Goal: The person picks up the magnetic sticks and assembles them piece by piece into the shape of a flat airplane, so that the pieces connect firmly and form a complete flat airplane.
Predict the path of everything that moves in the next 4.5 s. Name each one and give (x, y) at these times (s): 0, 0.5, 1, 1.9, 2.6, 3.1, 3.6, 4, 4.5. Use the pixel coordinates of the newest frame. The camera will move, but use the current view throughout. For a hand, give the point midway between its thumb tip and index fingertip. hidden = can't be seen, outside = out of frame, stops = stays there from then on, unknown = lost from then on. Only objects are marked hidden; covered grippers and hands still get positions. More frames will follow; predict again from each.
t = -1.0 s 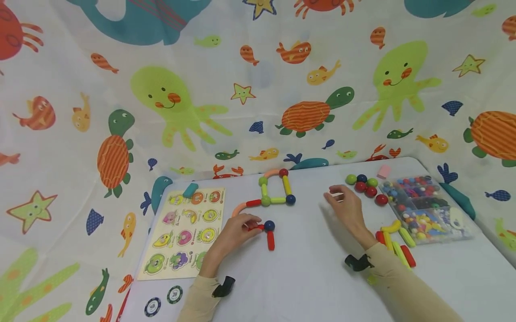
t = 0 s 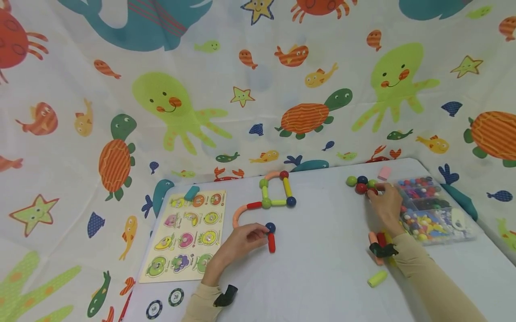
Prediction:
red magnetic ball: (372, 192) (371, 192) (371, 193) (298, 234) (274, 255) stops
left hand: (263, 239) (268, 244) (269, 245) (269, 242) (269, 242) (269, 243) stops
right hand: (371, 189) (369, 193) (367, 194) (295, 236) (270, 258) (270, 260) (288, 250) (334, 234) (389, 228)

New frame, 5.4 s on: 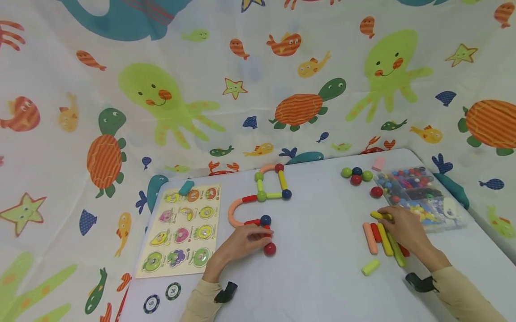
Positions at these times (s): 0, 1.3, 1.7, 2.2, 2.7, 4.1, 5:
curved yellow magnetic stick: (381, 216) (295, 240) (287, 247) stops
red magnetic ball: (356, 180) (356, 180) (356, 180) (356, 180) (356, 180) (357, 179) (338, 191)
left hand: (266, 240) (268, 245) (268, 245) (268, 245) (266, 243) (285, 250) (287, 252)
right hand: (375, 220) (289, 244) (280, 252) (278, 254) (288, 240) (354, 177) (334, 192)

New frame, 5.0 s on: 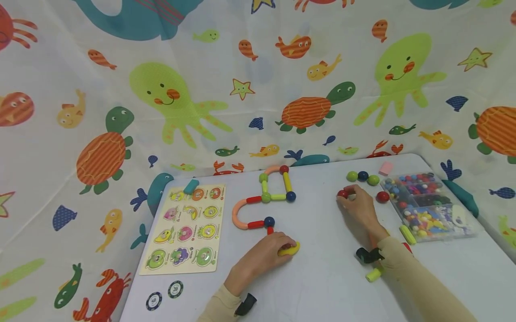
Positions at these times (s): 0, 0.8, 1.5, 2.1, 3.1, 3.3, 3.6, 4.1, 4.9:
red magnetic ball: (343, 194) (301, 239) (300, 241) (304, 244) stops
straight pink magnetic stick: (374, 244) (374, 244) (374, 244) (374, 244) (377, 243) (372, 242) (363, 241) (339, 228) (300, 219)
right hand: (339, 195) (297, 240) (297, 242) (311, 229) (371, 234) (367, 239) (357, 240) (334, 227) (297, 218)

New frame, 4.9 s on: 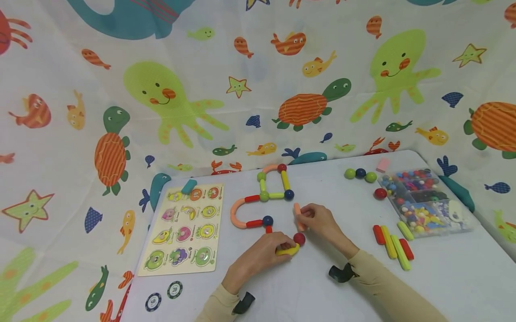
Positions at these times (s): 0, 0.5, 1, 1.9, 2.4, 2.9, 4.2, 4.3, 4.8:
red magnetic ball: (380, 193) (380, 193) (380, 193) (380, 193) (380, 193) (380, 194) (308, 203) (303, 204) (296, 206)
left hand: (290, 254) (289, 256) (290, 256) (290, 236) (289, 233) (292, 231) (299, 237) stops
right hand: (296, 216) (295, 219) (295, 225) (308, 217) (363, 190) (377, 191) (304, 202) (299, 203) (291, 206)

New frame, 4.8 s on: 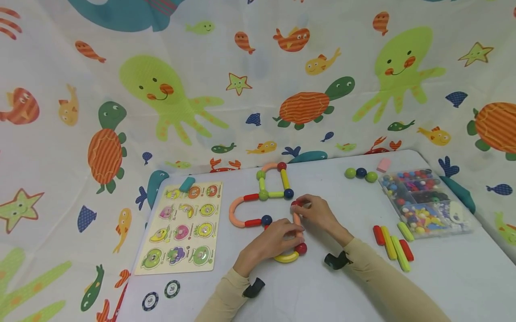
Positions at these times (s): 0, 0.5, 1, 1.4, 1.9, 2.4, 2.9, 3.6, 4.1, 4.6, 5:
short red magnetic stick: (378, 235) (378, 235) (378, 235) (379, 234) (380, 232) (369, 234) (355, 224) (291, 214) (279, 218) stops
left hand: (299, 238) (290, 229) (266, 216) (265, 217) (265, 218) (265, 219) (265, 220) (264, 220) (265, 220) (271, 221) (273, 222)
right hand: (291, 206) (290, 208) (311, 205) (358, 215) (374, 235) (365, 236) (348, 225) (283, 217) (273, 224) (275, 217) (288, 205)

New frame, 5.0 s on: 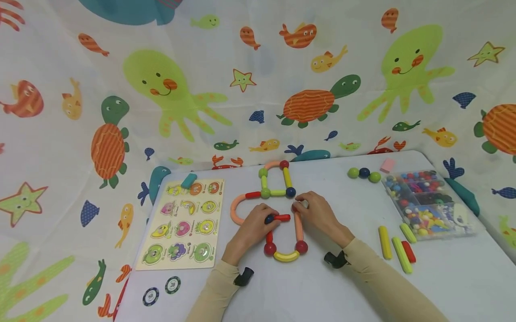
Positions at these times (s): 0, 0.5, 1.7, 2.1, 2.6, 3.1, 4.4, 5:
red magnetic ball: (297, 205) (296, 212) stops
straight yellow magnetic stick: (385, 242) (385, 242) hidden (384, 241) (383, 240) (359, 223) (307, 195) (309, 197)
right hand: (290, 204) (289, 212) (346, 220) (376, 237) (381, 246) (356, 227) (305, 198) (320, 199)

